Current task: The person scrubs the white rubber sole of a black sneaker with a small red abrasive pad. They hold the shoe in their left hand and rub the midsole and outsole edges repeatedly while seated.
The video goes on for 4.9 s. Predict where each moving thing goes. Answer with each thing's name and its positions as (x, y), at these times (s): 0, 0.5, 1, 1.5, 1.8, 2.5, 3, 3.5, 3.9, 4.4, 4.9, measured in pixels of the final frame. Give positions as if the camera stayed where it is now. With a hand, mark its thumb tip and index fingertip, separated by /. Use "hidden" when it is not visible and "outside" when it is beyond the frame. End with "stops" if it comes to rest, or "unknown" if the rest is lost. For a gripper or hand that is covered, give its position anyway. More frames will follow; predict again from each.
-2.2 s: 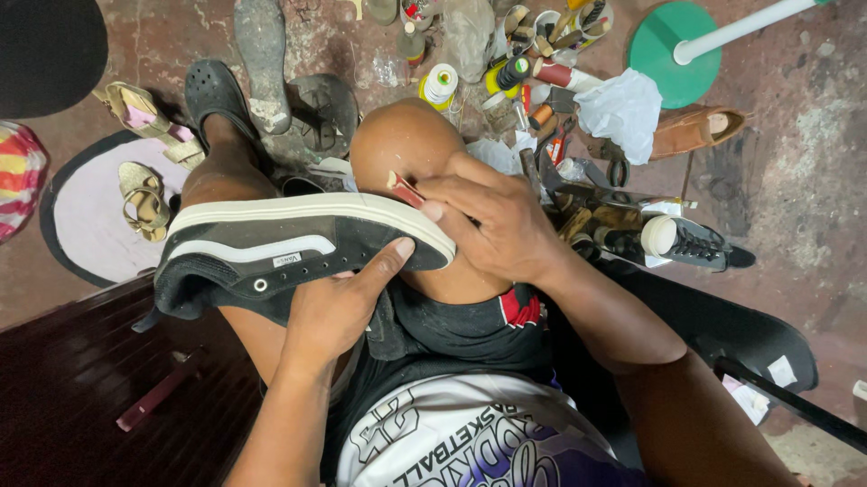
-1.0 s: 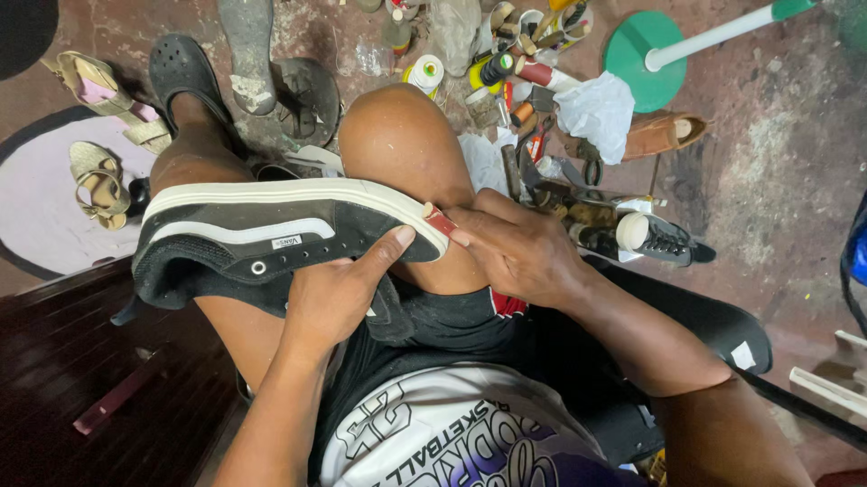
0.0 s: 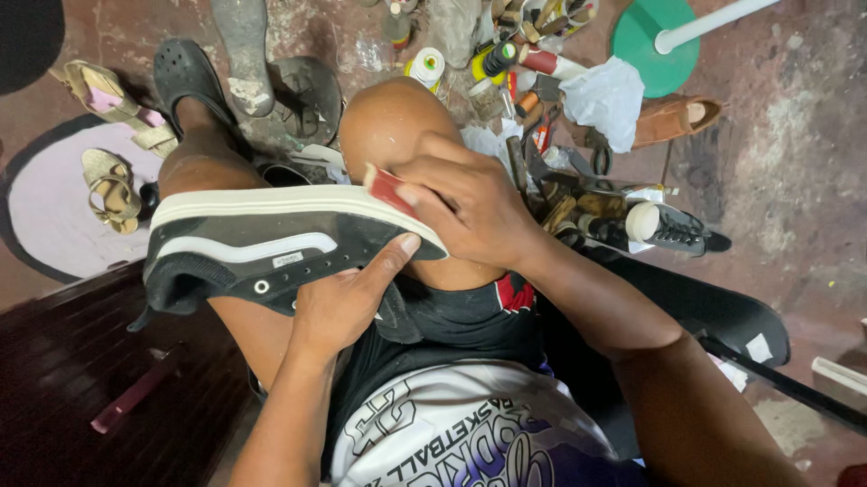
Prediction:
black sneaker with white sole: (284, 242) (283, 245) (283, 249) (282, 250) (280, 243) (280, 251) (281, 259) (287, 268) (289, 273) stops
red abrasive sanding stick: (394, 193) (400, 201) (415, 211) (432, 225) (373, 188) (360, 200) (297, 162) (408, 218) (398, 216) (394, 218) (404, 219)
left hand: (407, 247)/(399, 237) (408, 248)/(402, 239) (406, 246)/(398, 233) (404, 248)/(398, 233) (400, 242)/(390, 226) (402, 257)/(397, 245) (401, 259)/(398, 238) (405, 263)/(405, 245) (407, 263)/(405, 247) (408, 265)/(411, 251) (410, 268)/(412, 253)
right hand: (410, 195)/(401, 184) (411, 214)/(411, 195) (414, 218)/(422, 204) (421, 227)/(425, 206) (390, 207)/(392, 192) (377, 210)/(377, 186) (322, 173)/(325, 157) (401, 227)/(391, 197) (393, 224)/(384, 195) (385, 231)/(378, 200) (395, 226)/(389, 197)

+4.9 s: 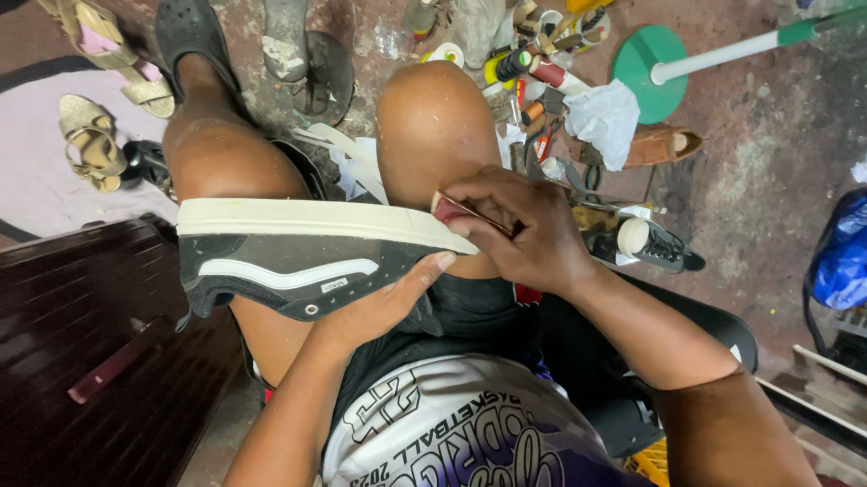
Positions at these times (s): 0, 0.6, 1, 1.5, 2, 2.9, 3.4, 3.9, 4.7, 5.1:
black sneaker with white sole: (320, 254) (312, 251) (321, 243) (315, 232) (308, 228) (291, 234) (293, 227) (326, 218) (318, 234) (320, 253)
red abrasive sanding stick: (452, 212) (405, 200) (440, 214) (439, 201) (460, 214) (513, 194) (555, 177) (483, 206) (378, 158) (411, 192)
left hand: (442, 263)/(442, 247) (441, 247)/(427, 236) (440, 247)/(429, 227) (438, 242)/(429, 221) (429, 238)/(421, 219) (412, 254)/(406, 228) (336, 237)/(311, 188) (439, 226)/(431, 206) (438, 236)/(423, 222) (439, 246)/(432, 224)
right hand: (443, 219)/(441, 188) (410, 209)/(406, 177) (431, 221)/(427, 187) (449, 211)/(445, 182) (459, 221)/(459, 192) (512, 203)/(509, 185) (566, 165)/(534, 158) (482, 209)/(484, 197) (388, 167)/(396, 154) (409, 194)/(410, 177)

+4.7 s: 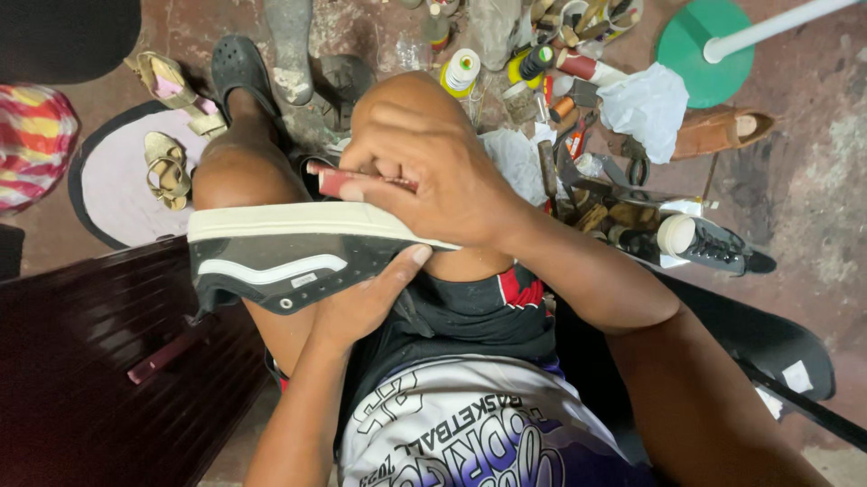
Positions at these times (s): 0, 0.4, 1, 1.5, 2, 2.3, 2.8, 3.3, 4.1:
black sneaker with white sole: (305, 253) (315, 269) (317, 268) (307, 304) (302, 318) (310, 314) (313, 325) (304, 325) (314, 319)
red abrasive sanding stick: (340, 183) (377, 212) (319, 153) (404, 191) (324, 217) (328, 222) (341, 234) (309, 227) (304, 232)
left hand: (421, 250)/(408, 237) (426, 260)/(421, 238) (431, 256)/(431, 241) (407, 258)/(407, 238) (398, 263)/(372, 233) (405, 262)/(397, 244) (410, 260)/(390, 234) (395, 262)/(372, 233) (401, 262)/(383, 240)
right hand: (350, 190)/(356, 178) (374, 214)/(375, 198) (318, 157)/(321, 143) (404, 196)/(383, 190) (330, 225)/(321, 205) (333, 230)/(317, 216) (352, 237)/(346, 222) (324, 236)/(309, 225) (329, 238)/(310, 225)

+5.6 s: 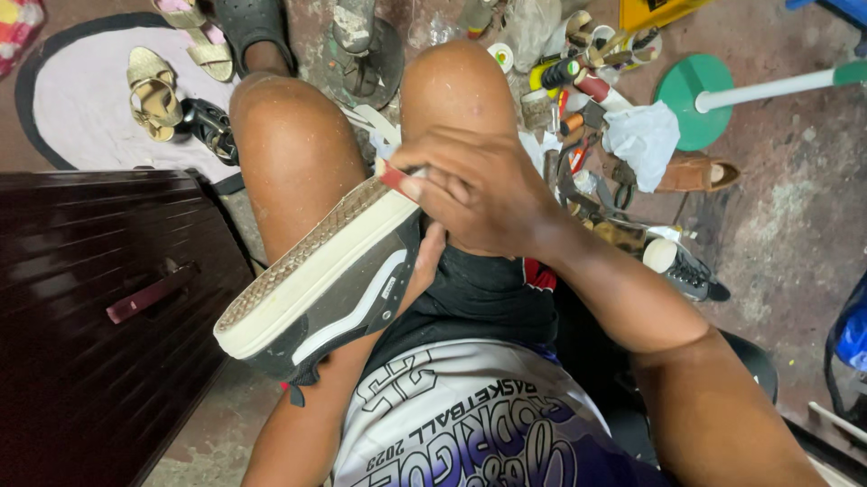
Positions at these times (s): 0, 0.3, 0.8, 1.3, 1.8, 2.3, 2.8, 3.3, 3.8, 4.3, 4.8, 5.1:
red abrasive sanding stick: (396, 179) (385, 177) (408, 198) (409, 188) (390, 182) (427, 191) (409, 168) (411, 158) (421, 186) (409, 155) (410, 190) (418, 186)
left hand: (442, 229)/(422, 197) (426, 228)/(428, 195) (442, 235)/(424, 196) (431, 234)/(432, 201) (433, 233)/(417, 197) (441, 225)/(417, 190) (435, 231)/(427, 198) (444, 230)/(419, 194) (423, 224)/(435, 196) (430, 233)/(426, 202) (421, 234)/(420, 199) (419, 226)/(420, 193)
right hand: (407, 193)/(401, 173) (403, 187)/(391, 165) (412, 193)/(394, 172) (415, 195)/(398, 176) (405, 192)/(393, 172) (422, 187)/(409, 165) (421, 183)/(413, 162) (419, 170)/(418, 153) (409, 178)/(412, 168) (407, 168)/(410, 163) (412, 191)/(414, 176) (419, 185)/(422, 175)

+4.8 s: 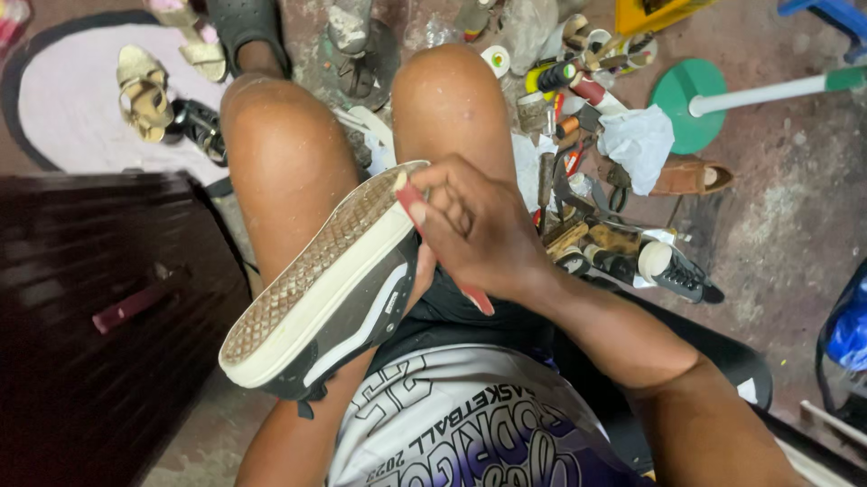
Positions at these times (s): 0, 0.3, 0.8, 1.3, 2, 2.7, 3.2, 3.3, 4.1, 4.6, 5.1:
black sneaker with white sole: (331, 287) (333, 285) (334, 285) (332, 291) (336, 283) (340, 283) (334, 284) (327, 289) (326, 281) (332, 264) (335, 263)
red abrasive sanding stick: (409, 198) (417, 193) (415, 175) (410, 175) (409, 170) (386, 193) (369, 156) (372, 161) (423, 189) (454, 197) (423, 212)
left hand: (419, 239)/(417, 204) (416, 230)/(418, 198) (400, 226)/(401, 191) (429, 230)/(412, 189) (422, 228)/(417, 197) (410, 221)/(413, 202) (411, 241)/(427, 211) (430, 241)/(422, 206) (431, 239)/(421, 202) (451, 282)/(436, 233) (455, 278)/(434, 246)
right hand: (411, 198)/(413, 183) (418, 192)/(421, 182) (413, 183)/(415, 178) (413, 184)/(416, 182) (422, 199)/(421, 196) (403, 207)/(393, 184) (380, 174)/(373, 151) (385, 175)/(378, 155) (414, 195)/(405, 170) (470, 209)/(454, 179) (443, 234)/(427, 200)

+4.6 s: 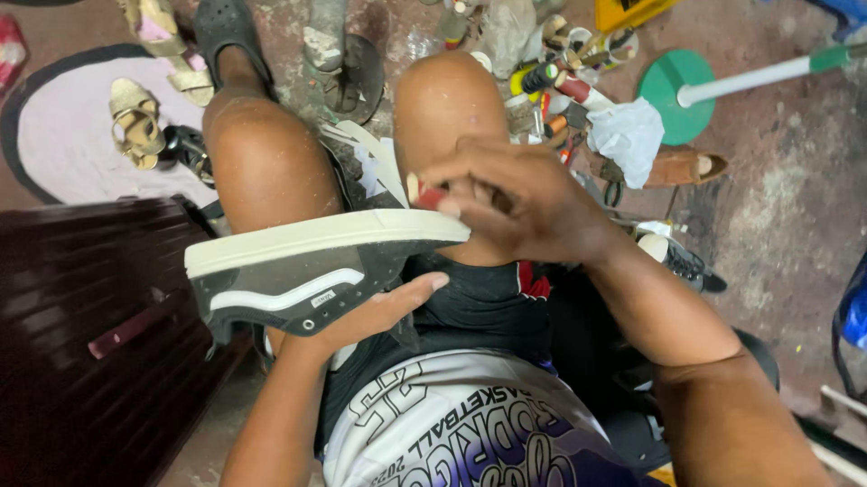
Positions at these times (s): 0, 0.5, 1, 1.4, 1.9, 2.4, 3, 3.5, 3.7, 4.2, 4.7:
red abrasive sanding stick: (432, 198) (403, 214) (493, 185) (469, 182) (435, 150) (415, 216) (386, 216) (399, 215) (437, 218) (410, 218) (368, 224)
right hand: (449, 209)/(431, 180) (425, 235)/(407, 202) (486, 207)/(485, 169) (438, 230)/(447, 173) (426, 167)/(419, 144) (426, 236)/(418, 205) (420, 237)/(410, 214) (421, 235)/(413, 207) (432, 234)/(431, 210) (428, 231)/(417, 207) (413, 234)/(397, 212)

